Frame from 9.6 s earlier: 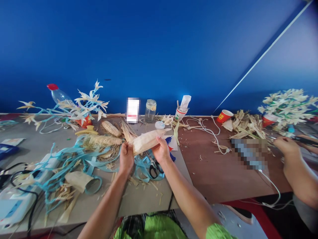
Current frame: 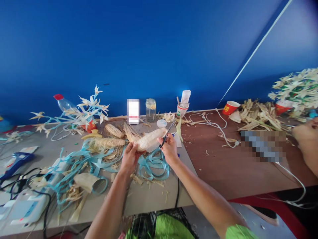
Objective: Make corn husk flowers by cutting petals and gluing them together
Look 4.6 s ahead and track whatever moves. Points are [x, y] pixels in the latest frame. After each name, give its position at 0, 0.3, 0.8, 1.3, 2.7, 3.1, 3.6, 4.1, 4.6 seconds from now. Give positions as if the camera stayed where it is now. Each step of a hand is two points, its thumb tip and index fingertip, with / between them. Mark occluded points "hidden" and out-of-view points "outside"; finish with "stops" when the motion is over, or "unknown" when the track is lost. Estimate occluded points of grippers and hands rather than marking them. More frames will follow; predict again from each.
pale corn husk leaf: [150, 140] [149, 140] [152, 140] [150, 142] [157, 140] [157, 140] [158, 139] [164, 134] [158, 138]
black-handled scissors: [165, 137] [164, 138] [166, 137] [166, 137] [169, 137] [168, 137] [169, 137] [178, 131] [171, 134]
left hand: [138, 143]/[137, 144] [137, 144]/[136, 144] [139, 145]/[138, 145] [137, 144]/[136, 145] [145, 149]/[145, 144] [146, 150]/[144, 147] [148, 153]/[147, 148] [146, 150]/[143, 145] [145, 148]/[147, 150]
right hand: [157, 139]/[162, 135] [158, 139]/[161, 136] [160, 137]/[163, 135] [160, 137]/[163, 134] [163, 136]/[166, 134] [161, 137]/[165, 138] [162, 136]/[166, 136] [169, 132]/[175, 132] [163, 135]/[168, 134]

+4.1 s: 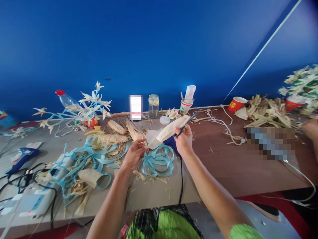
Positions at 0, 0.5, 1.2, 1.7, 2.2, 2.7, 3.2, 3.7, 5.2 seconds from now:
pale corn husk leaf: [168, 131] [161, 134] [153, 137] [151, 137] [151, 135] [147, 135] [141, 131] [154, 135] [139, 130]
black-handled scissors: [182, 128] [175, 131] [165, 139] [163, 140] [164, 139] [164, 138] [158, 141] [165, 138] [156, 145]
left hand: [149, 147]/[146, 141] [148, 145]/[150, 147] [143, 141]/[141, 147] [137, 140]/[136, 146] [139, 139]/[138, 140] [135, 139]/[133, 139] [130, 138]/[129, 139] [144, 142]/[143, 139] [130, 139]/[127, 138]
right hand: [173, 129]/[179, 129] [167, 132]/[171, 130] [157, 140]/[161, 138] [155, 142]/[160, 140] [156, 140]/[160, 138] [157, 140]/[160, 135] [152, 147]/[152, 140] [158, 139]/[160, 134] [151, 149]/[151, 145]

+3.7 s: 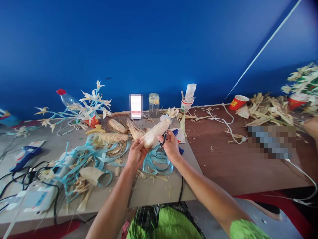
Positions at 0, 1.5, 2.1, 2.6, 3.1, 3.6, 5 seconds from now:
pale corn husk leaf: [155, 133] [140, 129] [144, 129] [146, 130] [148, 131] [148, 131] [143, 130]
black-handled scissors: [165, 136] [157, 143] [153, 148] stops
left hand: [145, 140]/[143, 138] [131, 137]/[128, 136] [133, 138]/[131, 135] [135, 138]/[133, 135] stops
right hand: [158, 137]/[161, 132] [151, 148]/[151, 143] [151, 156]/[151, 151] [150, 155]/[150, 151] [150, 155]/[149, 150] [150, 154]/[150, 151] [152, 153]/[155, 153]

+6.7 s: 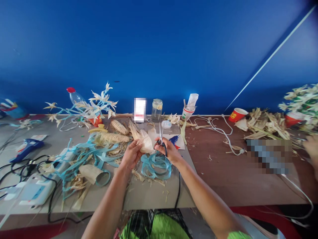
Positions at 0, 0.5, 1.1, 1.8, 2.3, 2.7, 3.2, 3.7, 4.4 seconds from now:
pale corn husk leaf: [146, 143] [154, 144] [150, 142] [154, 153] [154, 150] [150, 146] [144, 140] [143, 139] [139, 139]
black-handled scissors: [161, 141] [166, 140] [164, 142] [163, 144] [164, 141] [171, 137] [160, 143] [158, 148] [155, 152]
left hand: [144, 144]/[143, 140] [148, 146]/[149, 144] [150, 144]/[147, 147] [156, 153]/[154, 153] [155, 149]/[152, 151] [150, 146]/[148, 148] [142, 140]/[140, 144] [140, 140]/[138, 144] [137, 139]/[136, 143]
right hand: [155, 148]/[155, 142] [160, 143]/[162, 138] [157, 144]/[161, 138] [158, 146]/[157, 139] [159, 145]/[160, 138] [165, 139]/[167, 134] [156, 148]/[156, 140] [155, 154]/[154, 148] [151, 160]/[152, 155]

